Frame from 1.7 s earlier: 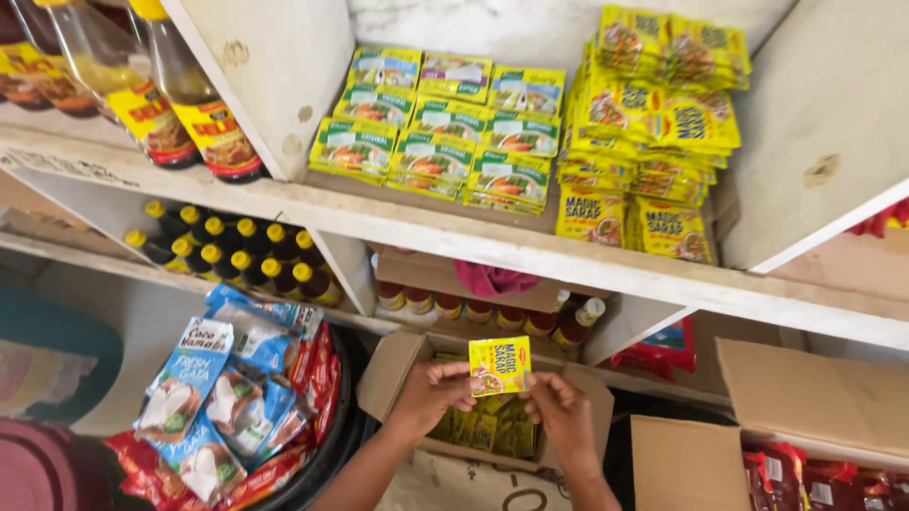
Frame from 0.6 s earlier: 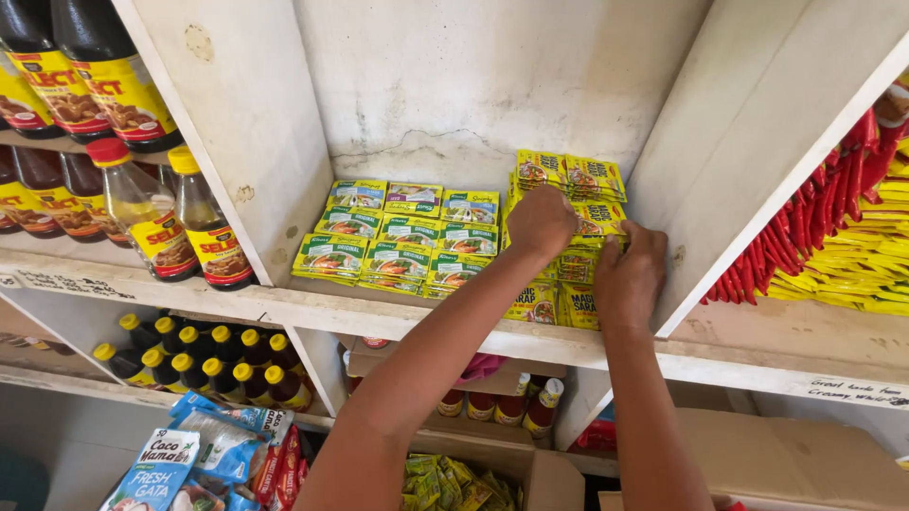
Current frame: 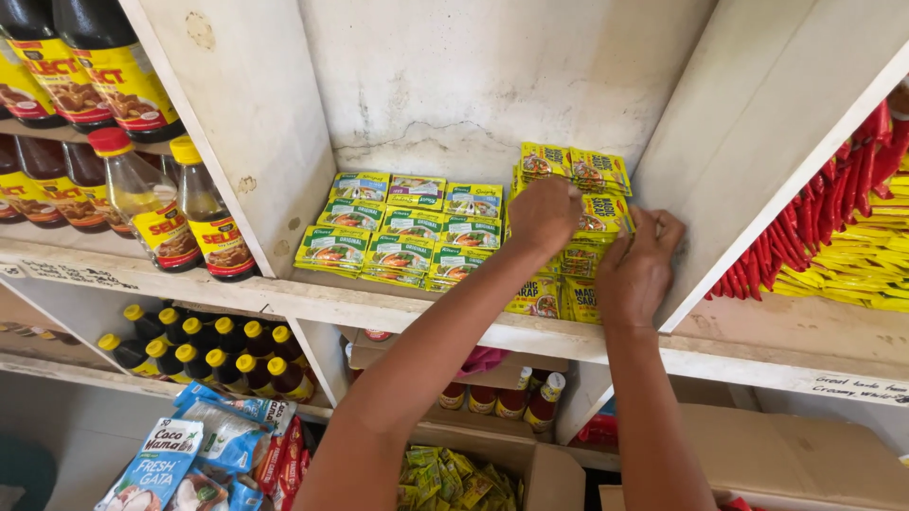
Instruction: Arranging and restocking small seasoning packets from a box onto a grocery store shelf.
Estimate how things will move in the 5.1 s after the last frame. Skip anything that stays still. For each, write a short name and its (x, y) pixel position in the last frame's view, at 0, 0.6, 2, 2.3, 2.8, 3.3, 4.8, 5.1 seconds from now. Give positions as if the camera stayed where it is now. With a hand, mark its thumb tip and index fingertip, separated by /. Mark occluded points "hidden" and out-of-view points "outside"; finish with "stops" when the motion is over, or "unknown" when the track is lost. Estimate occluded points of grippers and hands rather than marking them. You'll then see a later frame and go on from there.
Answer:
yellow Magic Sarap seasoning packet: hidden hidden (440, 494) (456, 510) (451, 496) (461, 445) (536, 208) (535, 216)
left hand: (577, 199)/(569, 202) (459, 459)/(464, 462) (429, 495)/(431, 492) (438, 505)/(440, 498) (443, 492)/(443, 496) (435, 451)/(430, 446) (512, 204)/(506, 208) (497, 212)/(493, 213)
right hand: (623, 236)/(634, 211) (499, 457)/(495, 441) (466, 507)/(472, 496) (468, 506)/(467, 507) (465, 494)/(467, 504) (481, 454)/(488, 444) (567, 207)/(560, 202) (628, 240)/(613, 216)

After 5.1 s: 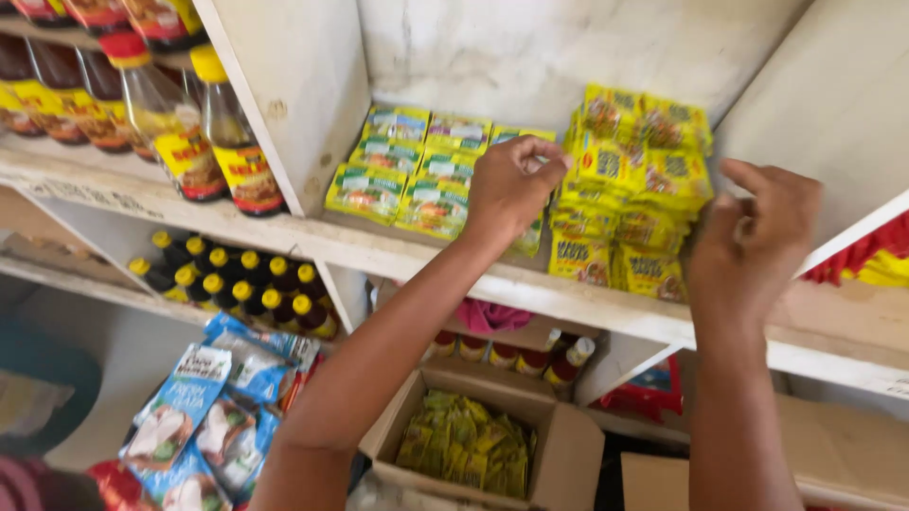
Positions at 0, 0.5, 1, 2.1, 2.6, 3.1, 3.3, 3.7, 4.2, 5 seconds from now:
yellow Magic Sarap seasoning packet: hidden hidden hidden (477, 438) (487, 432) (493, 420) (487, 419) (533, 346) (661, 177) (670, 180)
left hand: (566, 164)/(560, 164) (464, 407)/(460, 414) (444, 451)/(443, 450) (446, 429)/(459, 425) (475, 433)/(478, 421) (473, 420)/(478, 421) (466, 419)/(472, 415) (505, 369)/(498, 345) (632, 180)/(635, 177) (646, 171)/(635, 178)
right hand: (738, 207)/(724, 175) (522, 420)/(518, 407) (504, 472)/(496, 455) (510, 436)/(493, 439) (499, 441)/(499, 429) (501, 431)/(502, 426) (504, 431)/(497, 427) (568, 360)/(577, 349) (699, 194)/(703, 181) (695, 201)/(707, 180)

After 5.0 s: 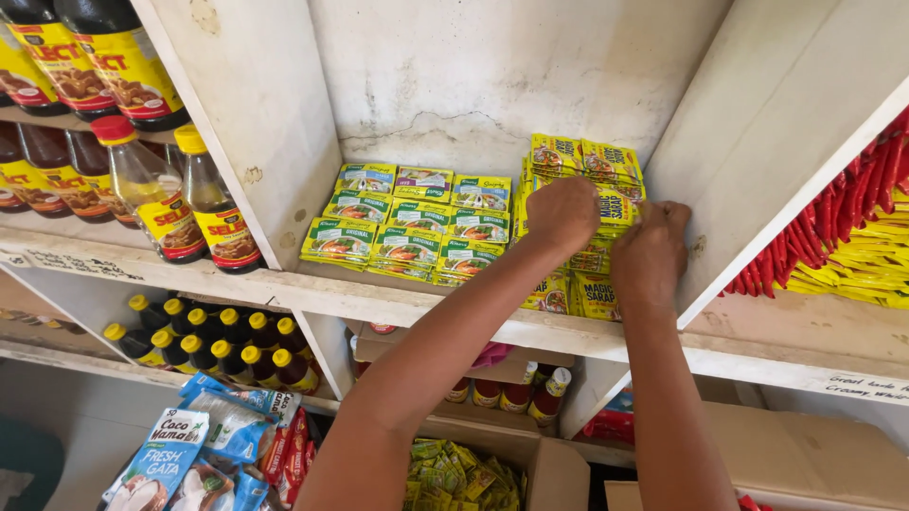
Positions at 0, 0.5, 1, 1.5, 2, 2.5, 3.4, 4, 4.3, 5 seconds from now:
yellow Magic Sarap seasoning packet: hidden hidden hidden hidden hidden (456, 491) (461, 489) (456, 488) (459, 477) (554, 240)
left hand: (591, 200)/(583, 207) (507, 370)/(510, 378) (418, 492)/(422, 499) outside (433, 502)/(429, 505) (433, 507)/(440, 495) (457, 494)/(463, 484) (456, 503)/(453, 476) (449, 488)/(450, 484) (532, 239)/(518, 230)
right hand: (637, 225)/(645, 206) (559, 393)/(552, 378) outside/(484, 493) outside/(480, 494) outside/(481, 500) (487, 501)/(488, 490) (475, 482)/(480, 484) (465, 482)/(473, 480) (473, 478)/(480, 488) (585, 254)/(593, 246)

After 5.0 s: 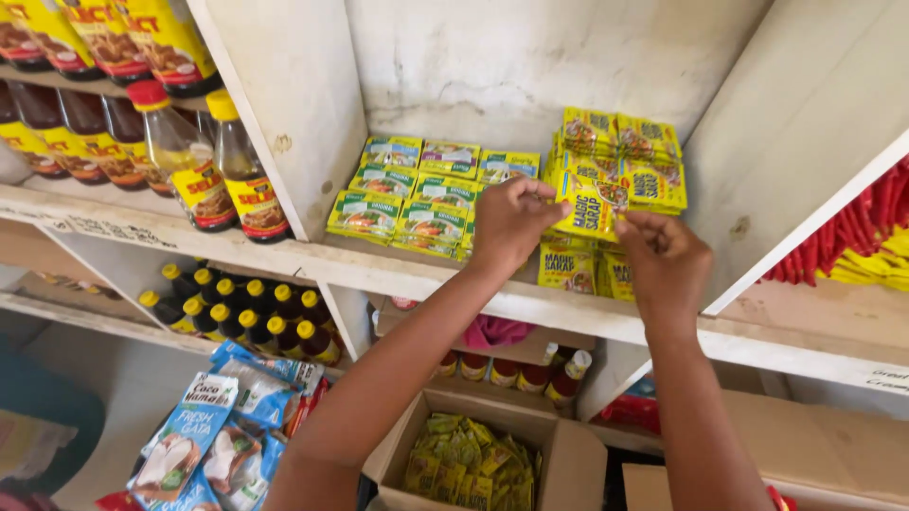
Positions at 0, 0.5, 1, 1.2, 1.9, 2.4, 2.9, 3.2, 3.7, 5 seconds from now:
yellow Magic Sarap seasoning packet: (591, 209) (603, 183) (597, 181) (587, 192) stops
yellow Magic Sarap seasoning packet: hidden hidden hidden hidden hidden hidden hidden hidden (494, 462) (488, 425)
left hand: (568, 207)/(553, 198) (584, 177)/(569, 168) (577, 171)/(568, 172) (571, 165)/(562, 166) (442, 444)/(446, 445) (450, 487)/(453, 488) (466, 492)/(465, 492) (461, 488)/(465, 487) (461, 463)/(457, 457) (469, 437)/(459, 429)
right hand: (623, 223)/(631, 216) (630, 189)/(637, 187) (629, 187)/(635, 186) (652, 194)/(658, 181) (499, 471)/(502, 460) (489, 500)/(489, 495) (485, 504)/(488, 501) (478, 501)/(486, 496) (502, 478)/(498, 480) (516, 432)/(518, 428)

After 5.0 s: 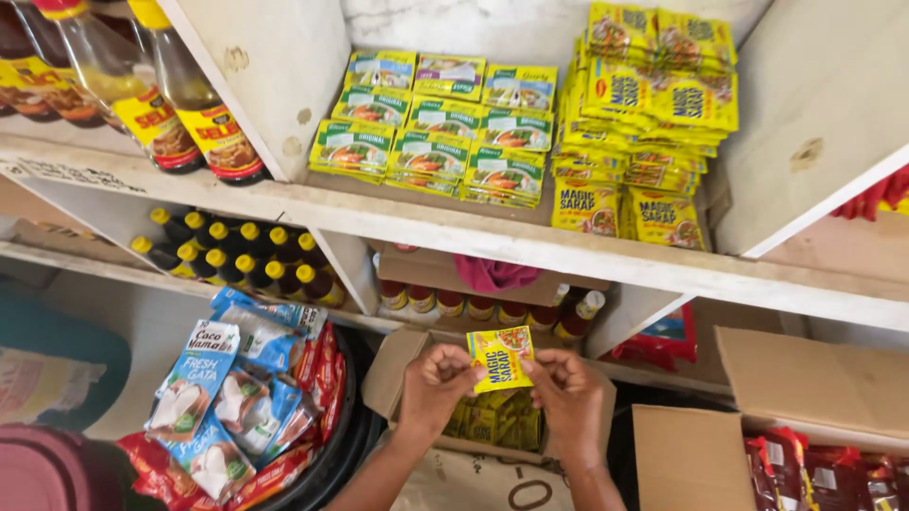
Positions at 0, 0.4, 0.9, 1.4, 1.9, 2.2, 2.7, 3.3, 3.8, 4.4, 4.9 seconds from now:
yellow Magic Sarap seasoning packet: (501, 358) (602, 212) (693, 90) (692, 96) stops
left hand: (481, 370)/(472, 362) (562, 233)/(571, 211) (666, 78)/(659, 84) (658, 85)/(647, 91) (640, 92)/(652, 84) (527, 323)/(534, 324) (459, 401)/(456, 405) (462, 418)/(460, 416) (472, 422)/(481, 417) (497, 404)/(489, 404) (481, 400)/(482, 386)
right hand: (530, 363)/(532, 360) (652, 227)/(654, 215) (729, 106)/(735, 87) (716, 109)/(725, 96) (703, 201)/(722, 160) (551, 344)/(550, 327) (512, 440)/(503, 414) (509, 425)/(506, 418) (490, 430)/(496, 410) (515, 401)/(512, 393) (514, 398)/(511, 400)

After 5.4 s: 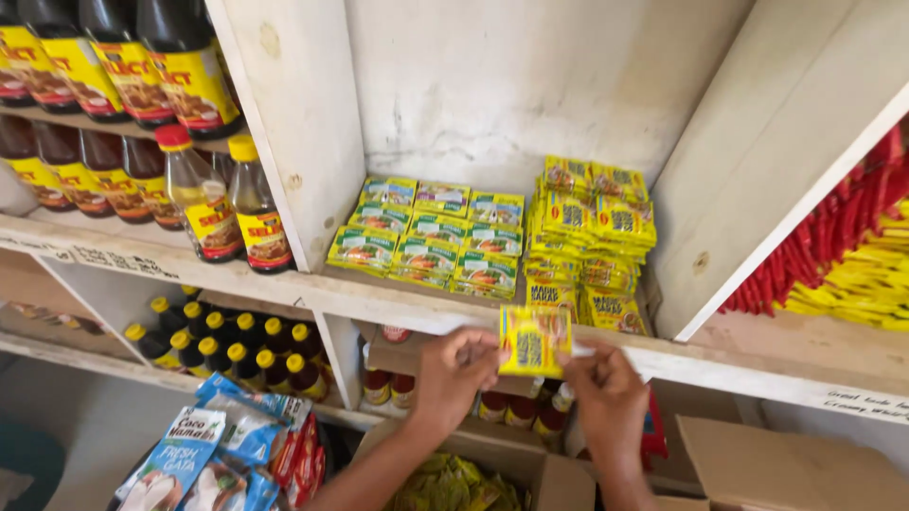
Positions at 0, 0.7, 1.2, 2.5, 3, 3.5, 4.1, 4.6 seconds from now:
yellow Magic Sarap seasoning packet: (535, 341) (579, 216) (575, 216) hidden hidden hidden hidden (584, 229)
yellow Magic Sarap seasoning packet: hidden hidden hidden hidden hidden outside (475, 500) (464, 500)
left hand: (503, 353)/(499, 349) (555, 209)/(553, 210) (552, 206)/(551, 208) outside outside outside (457, 510)/(454, 492) outside
right hand: (567, 356)/(574, 350) (605, 223)/(608, 218) (602, 221)/(602, 219) outside outside outside/(502, 495) (488, 497)/(490, 496) (483, 507)/outside

